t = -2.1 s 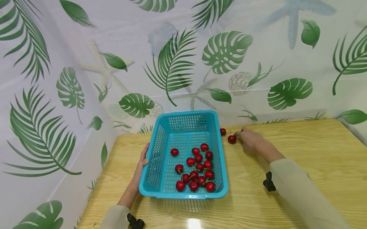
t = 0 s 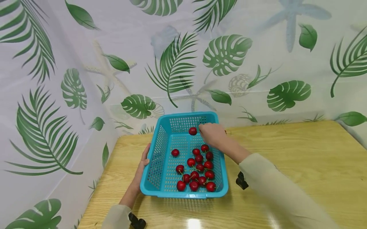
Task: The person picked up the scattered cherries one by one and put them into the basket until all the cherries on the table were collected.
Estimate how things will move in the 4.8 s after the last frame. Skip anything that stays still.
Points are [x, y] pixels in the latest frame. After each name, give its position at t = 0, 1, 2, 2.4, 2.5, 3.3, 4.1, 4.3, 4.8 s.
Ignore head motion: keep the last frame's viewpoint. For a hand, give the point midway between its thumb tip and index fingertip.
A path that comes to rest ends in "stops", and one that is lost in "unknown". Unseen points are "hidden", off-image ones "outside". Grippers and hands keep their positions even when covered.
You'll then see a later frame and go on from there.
red cherry: [193, 131] [196, 144] [191, 146] stops
right hand: [207, 131] [205, 142] [203, 140] [199, 126] [202, 121] [234, 130] [233, 138] stops

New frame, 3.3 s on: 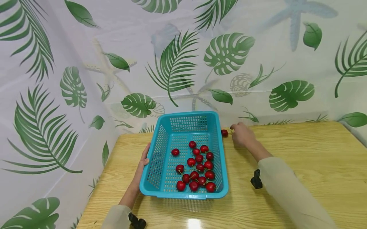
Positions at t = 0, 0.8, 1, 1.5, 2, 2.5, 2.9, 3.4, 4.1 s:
red cherry: [224, 133] [227, 133] [229, 134] [230, 136] [233, 137] [235, 136] [225, 118] [190, 135] [186, 148]
right hand: [235, 130] [234, 138] [234, 139] [235, 140] [239, 143] [242, 140] [231, 127] [204, 140] [197, 148]

